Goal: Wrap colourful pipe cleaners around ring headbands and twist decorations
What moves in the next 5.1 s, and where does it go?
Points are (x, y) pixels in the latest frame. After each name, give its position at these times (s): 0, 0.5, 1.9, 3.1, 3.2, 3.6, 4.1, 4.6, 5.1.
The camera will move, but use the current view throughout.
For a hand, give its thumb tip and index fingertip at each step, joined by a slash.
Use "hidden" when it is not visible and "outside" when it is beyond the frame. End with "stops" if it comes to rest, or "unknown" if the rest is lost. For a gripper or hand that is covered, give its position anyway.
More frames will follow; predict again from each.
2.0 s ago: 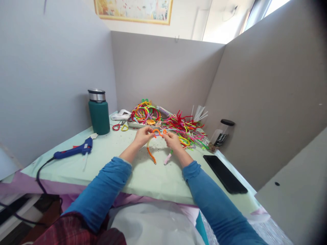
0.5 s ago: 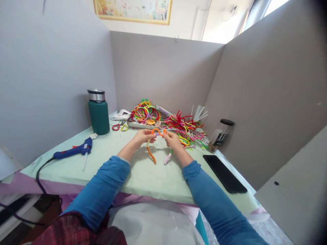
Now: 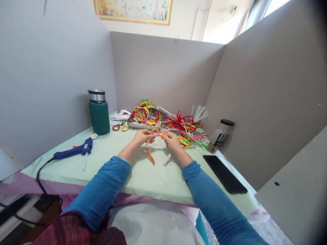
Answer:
right hand: (161, 135)/(165, 139) (162, 135)/(165, 139) (162, 134)/(163, 137) (158, 138)/(160, 138) (160, 137)/(160, 136) (162, 139)/(160, 140) (160, 139)/(162, 139) (161, 139)/(162, 140) (159, 141)/(160, 144)

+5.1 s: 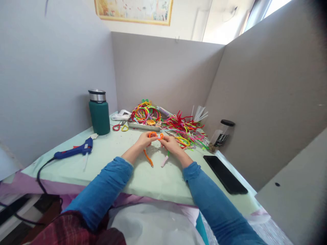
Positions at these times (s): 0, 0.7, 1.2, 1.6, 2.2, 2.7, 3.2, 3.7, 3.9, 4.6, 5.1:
right hand: (160, 141)/(161, 145) (157, 141)/(156, 144) (159, 138)/(160, 141) (161, 137)/(162, 140) (160, 138)/(159, 141) (160, 138)/(160, 141) (159, 138)/(159, 142) (160, 137)/(161, 140) (158, 138)/(159, 142) (160, 139)/(161, 141) (163, 135)/(162, 134)

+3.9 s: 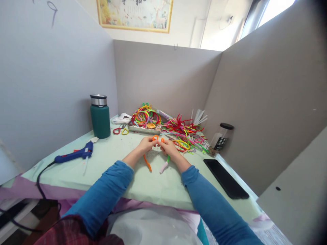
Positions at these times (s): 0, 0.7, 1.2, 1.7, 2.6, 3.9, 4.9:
right hand: (158, 142)/(159, 146) (160, 143)/(161, 145) (163, 138)/(162, 138) (160, 141)/(158, 141) (159, 141)/(157, 142) (158, 146)/(160, 146) (159, 141)/(160, 140)

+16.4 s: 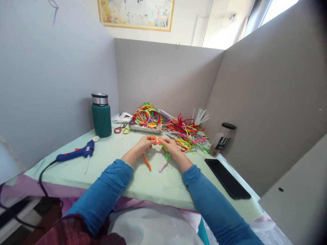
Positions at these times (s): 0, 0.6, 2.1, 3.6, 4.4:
multicoloured pipe-cleaner headband with orange decoration: (157, 140) (156, 145) (159, 134) (159, 130) (160, 131)
left hand: (160, 142)/(156, 142) (161, 150)/(157, 150) (156, 135)/(153, 138) (153, 130)/(152, 131) (158, 133)/(158, 133)
right hand: (159, 141)/(160, 143) (157, 144)/(159, 146) (166, 137)/(166, 141) (163, 138)/(162, 142) (164, 133)/(163, 135)

